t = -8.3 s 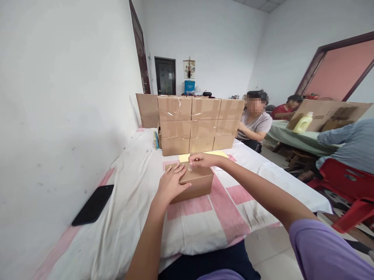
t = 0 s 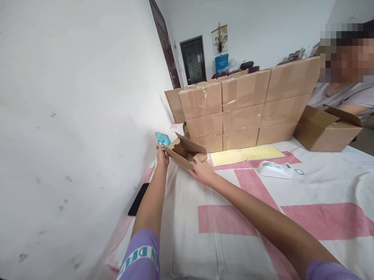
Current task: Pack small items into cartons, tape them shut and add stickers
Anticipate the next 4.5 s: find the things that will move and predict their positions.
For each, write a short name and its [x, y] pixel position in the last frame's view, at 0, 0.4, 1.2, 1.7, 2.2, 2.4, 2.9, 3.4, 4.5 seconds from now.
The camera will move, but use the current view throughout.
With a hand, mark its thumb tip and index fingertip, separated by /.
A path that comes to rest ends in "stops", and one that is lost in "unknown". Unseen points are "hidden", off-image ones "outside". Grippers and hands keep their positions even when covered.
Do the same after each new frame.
small brown cardboard carton: [186, 153] [194, 163] [213, 221] [213, 202] [213, 199] [214, 201] [215, 202] [214, 208] [215, 211]
blue snack packet: [163, 139] [151, 143] [185, 181] [209, 190] [216, 186] [215, 182] [216, 183] [215, 185] [189, 194]
left hand: [161, 142]/[162, 141] [140, 145]/[146, 143] [143, 177]/[159, 166] [195, 188]/[191, 192] [203, 187]/[202, 187] [203, 185]/[205, 180] [206, 183]/[206, 179] [206, 188]/[207, 182] [189, 192]/[190, 184]
right hand: [190, 171]/[190, 167] [211, 180]/[205, 176] [253, 235]/[232, 207] [247, 224]/[233, 206] [244, 208]/[242, 211] [244, 209]/[247, 213] [242, 207]/[251, 214] [244, 206]/[254, 213] [247, 208]/[256, 214]

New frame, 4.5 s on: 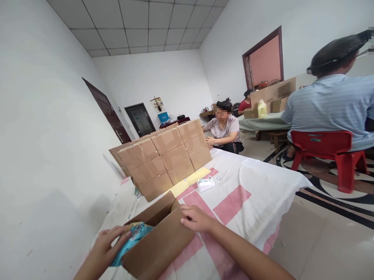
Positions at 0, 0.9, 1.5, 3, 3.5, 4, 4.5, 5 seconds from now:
small brown cardboard carton: [157, 241] [162, 236] [155, 239] [152, 249] [159, 242] [157, 246] [168, 241] [171, 239]
blue snack packet: [132, 240] [165, 206] [158, 222] hidden hidden hidden hidden hidden
left hand: [130, 236]/[133, 230] [148, 226]/[152, 223] [147, 224]/[151, 221] unknown
right hand: [181, 221]/[188, 222] [181, 219]/[188, 223] [185, 238]/[187, 227] [175, 248]/[168, 218] [180, 229]/[186, 229] [174, 230]/[183, 231] [185, 213]/[180, 194] [184, 209]/[179, 214]

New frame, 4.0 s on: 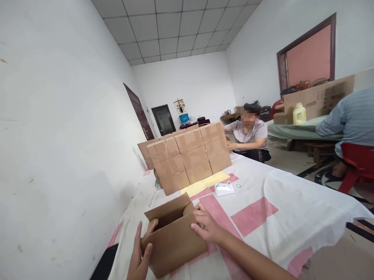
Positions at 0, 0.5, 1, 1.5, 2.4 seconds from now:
small brown cardboard carton: [175, 236] [185, 235] [190, 234] [192, 231] [192, 231]
left hand: [148, 241]/[138, 222] [159, 232]/[150, 214] [182, 229]/[185, 217] [193, 232]/[191, 212] [193, 232]/[191, 212]
right hand: [192, 225]/[199, 229] [202, 212]/[198, 193] [202, 209]/[197, 212] unknown

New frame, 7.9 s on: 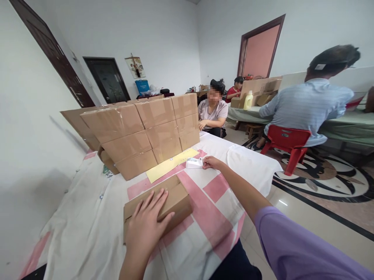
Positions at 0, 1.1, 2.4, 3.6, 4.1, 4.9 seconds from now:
small brown cardboard carton: [159, 208] [173, 206] [183, 200] [182, 201] [183, 201] [172, 211]
strip of clear tape: hidden [195, 175] [178, 189] [180, 191] [181, 191] [170, 199]
left hand: [168, 208]/[166, 192] [179, 223]/[169, 204] [203, 218]/[188, 201] [202, 219]/[188, 203] [200, 220]/[188, 203] [154, 231]/[158, 221]
right hand: [200, 159]/[203, 162] [199, 177]/[197, 177] [186, 198]/[171, 189] [180, 197]/[177, 189] [197, 190]/[185, 194] [187, 162]/[184, 165]

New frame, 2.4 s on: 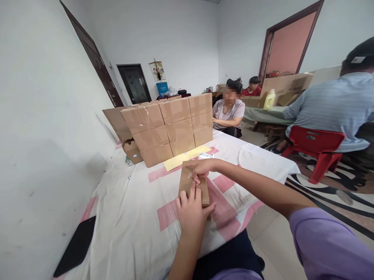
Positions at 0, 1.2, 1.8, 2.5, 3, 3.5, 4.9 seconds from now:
small brown cardboard carton: [194, 187] [194, 187] [194, 186] [184, 195] [186, 185] [187, 175] [187, 175]
yellow sticker sheet: [176, 161] [176, 161] [176, 161] [176, 161] [175, 160] [169, 154] [177, 161]
strip of clear tape: [191, 176] [192, 178] [193, 178] [183, 183] stops
small white blue-edged sticker: [185, 154] [185, 154] [185, 154] [185, 154] [185, 154] [173, 149] [162, 154]
left hand: [211, 200]/[199, 185] [209, 200]/[199, 186] [207, 200]/[198, 185] [170, 204]/[173, 198] unknown
right hand: [196, 181]/[185, 174] [192, 181]/[189, 175] [206, 177]/[196, 180] [199, 156]/[196, 158] [185, 158]/[187, 155] [175, 147]/[178, 151] [184, 149]/[181, 150]

